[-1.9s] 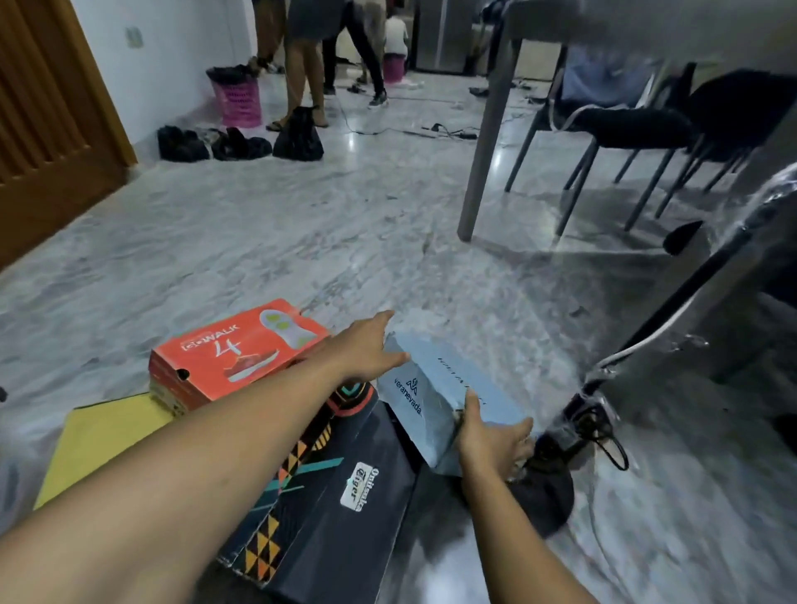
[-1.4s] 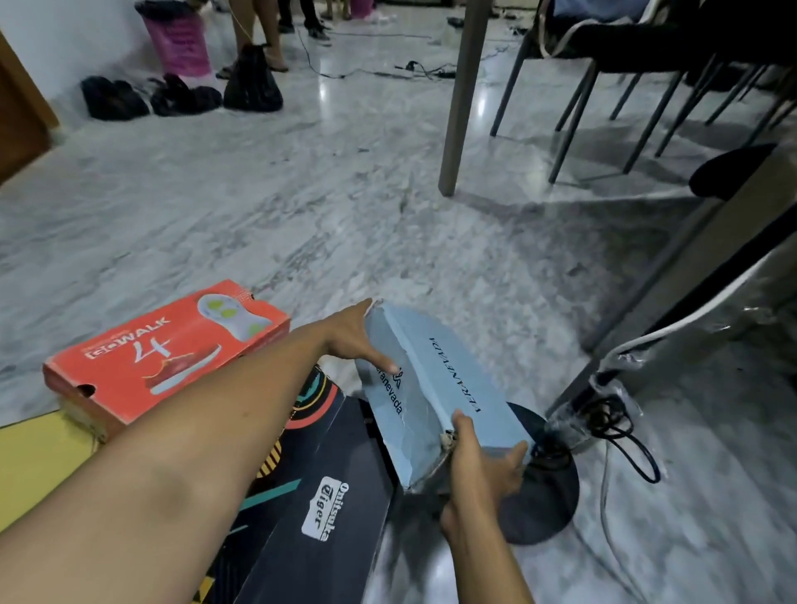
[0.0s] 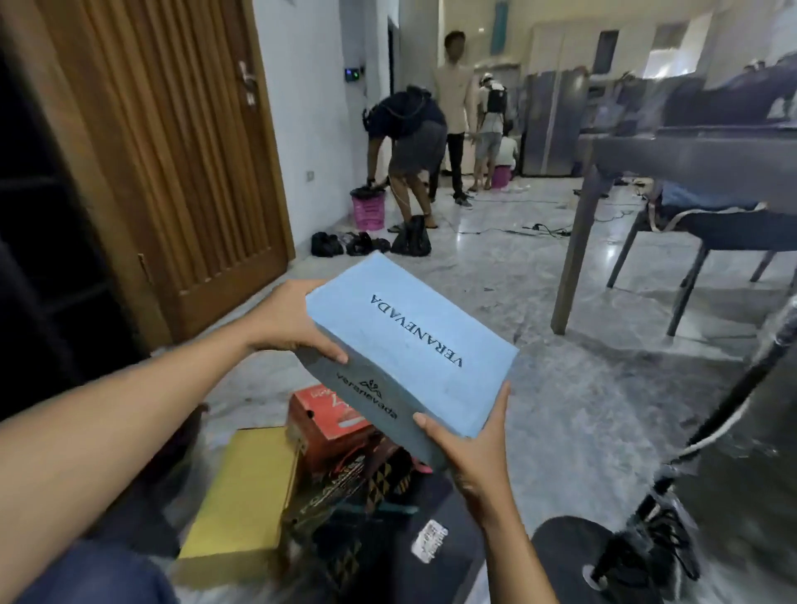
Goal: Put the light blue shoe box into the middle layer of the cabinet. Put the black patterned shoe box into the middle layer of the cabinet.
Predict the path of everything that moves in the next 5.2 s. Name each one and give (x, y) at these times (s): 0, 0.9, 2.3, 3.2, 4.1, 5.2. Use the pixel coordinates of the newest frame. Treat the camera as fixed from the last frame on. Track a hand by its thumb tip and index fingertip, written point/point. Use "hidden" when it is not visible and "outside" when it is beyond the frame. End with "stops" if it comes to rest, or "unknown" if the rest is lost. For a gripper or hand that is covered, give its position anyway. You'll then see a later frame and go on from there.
black patterned shoe box: (355, 511) (355, 511) (355, 511) (355, 511) (355, 511) (370, 495)

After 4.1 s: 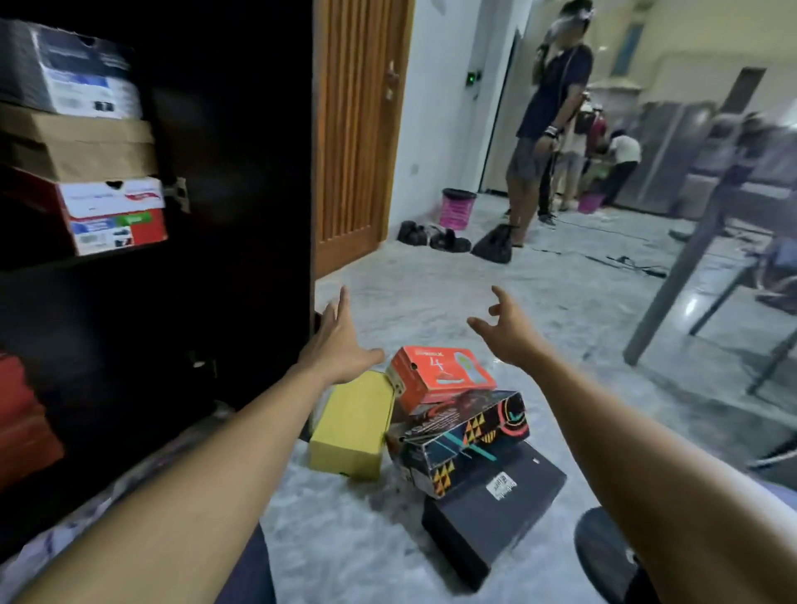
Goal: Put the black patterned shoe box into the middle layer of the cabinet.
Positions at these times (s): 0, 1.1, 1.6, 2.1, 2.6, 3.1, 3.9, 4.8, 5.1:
black patterned shoe box: (461, 438) (468, 420) (465, 424) (475, 410) (385, 408) (173, 387) outside outside outside
left hand: (387, 350)/(343, 283) (464, 430)/(395, 426) (452, 443)/(404, 433) (454, 441)/(399, 412) (349, 451)/(310, 394) (103, 461)/(33, 367) outside outside outside
right hand: (468, 316)/(495, 285) (495, 404)/(521, 385) (488, 402)/(513, 382) (512, 405)/(519, 381) (429, 420)/(437, 384) (245, 399)/(261, 354) outside outside outside

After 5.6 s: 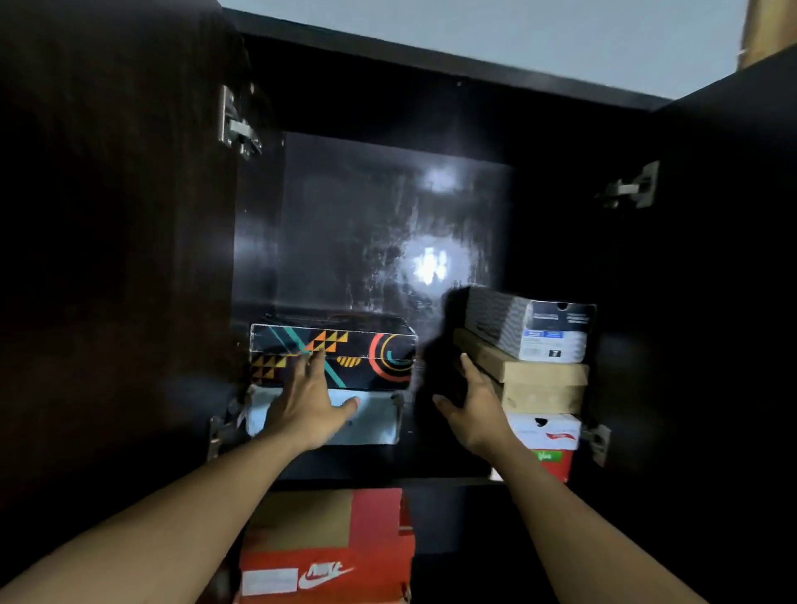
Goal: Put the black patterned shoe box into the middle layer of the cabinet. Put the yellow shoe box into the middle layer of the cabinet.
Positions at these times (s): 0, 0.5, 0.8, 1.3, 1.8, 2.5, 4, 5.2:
left hand: (358, 396)/(320, 342) outside/(595, 504) outside outside outside outside outside outside
right hand: (435, 399)/(464, 355) outside outside unknown

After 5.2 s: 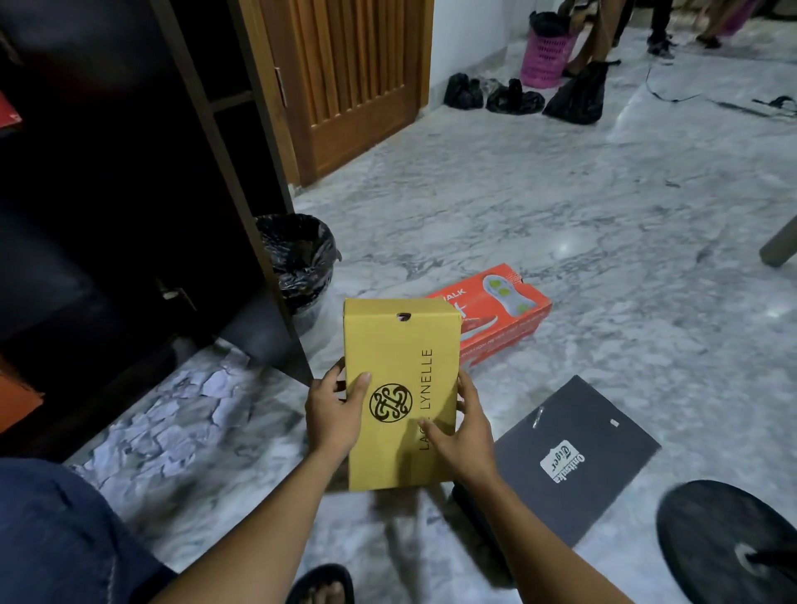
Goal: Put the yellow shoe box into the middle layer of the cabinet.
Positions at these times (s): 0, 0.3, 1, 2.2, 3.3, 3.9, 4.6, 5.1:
yellow shoe box: (401, 392) (410, 375) (528, 453) (541, 452) outside hidden hidden hidden
left hand: (366, 372)/(355, 361) (372, 348)/(358, 333) (484, 440)/(466, 400) (495, 467)/(442, 390) outside unknown
right hand: (421, 420)/(454, 368) (433, 401)/(468, 349) (562, 442)/(575, 414) (555, 529)/(644, 469) (134, 514)/(201, 415) unknown

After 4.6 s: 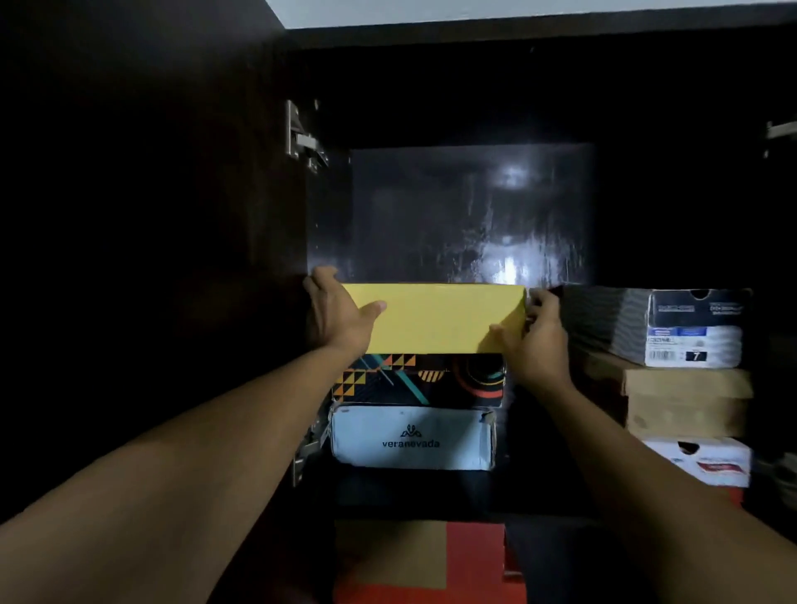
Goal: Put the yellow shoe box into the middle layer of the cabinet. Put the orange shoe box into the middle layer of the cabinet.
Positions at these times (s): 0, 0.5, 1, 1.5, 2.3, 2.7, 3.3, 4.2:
left hand: (385, 302)/(340, 277) (388, 342)/(364, 310) (417, 377)/(387, 333) outside/(694, 470) unknown
right hand: (496, 326)/(527, 294) (467, 348)/(491, 303) (484, 372)/(515, 325) outside unknown

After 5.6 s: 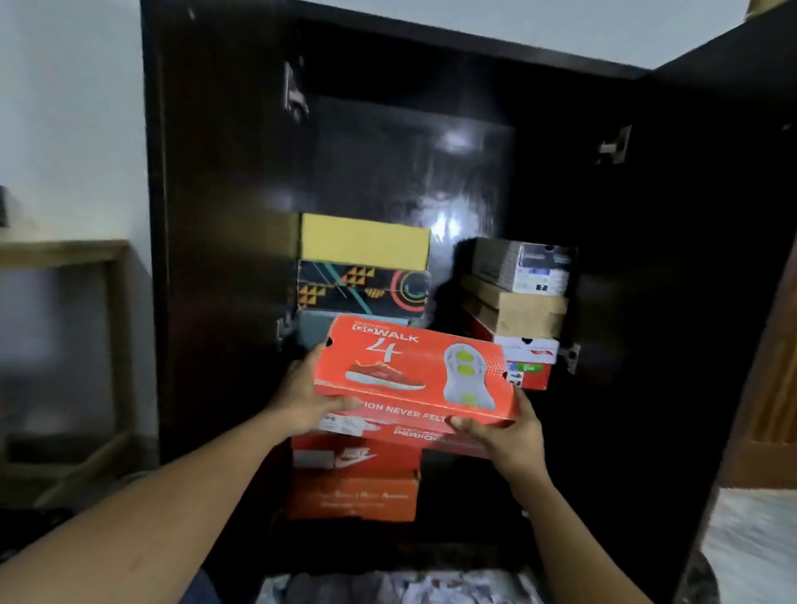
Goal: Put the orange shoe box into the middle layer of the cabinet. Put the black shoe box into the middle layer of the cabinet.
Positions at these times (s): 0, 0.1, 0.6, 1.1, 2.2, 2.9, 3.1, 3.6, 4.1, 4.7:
orange shoe box: (415, 382) (418, 344) (402, 197) (374, 196) (374, 183) hidden hidden hidden hidden hidden
left hand: (368, 405)/(341, 349) (371, 369)/(344, 317) (349, 212)/(311, 174) (353, 229)/(327, 190) (404, 265)/(386, 214) outside/(708, 511) outside outside outside outside
right hand: (452, 428)/(488, 388) (454, 389)/(489, 352) (442, 224)/(484, 207) (409, 244)/(426, 220) (447, 243)/(472, 223) outside outside unknown

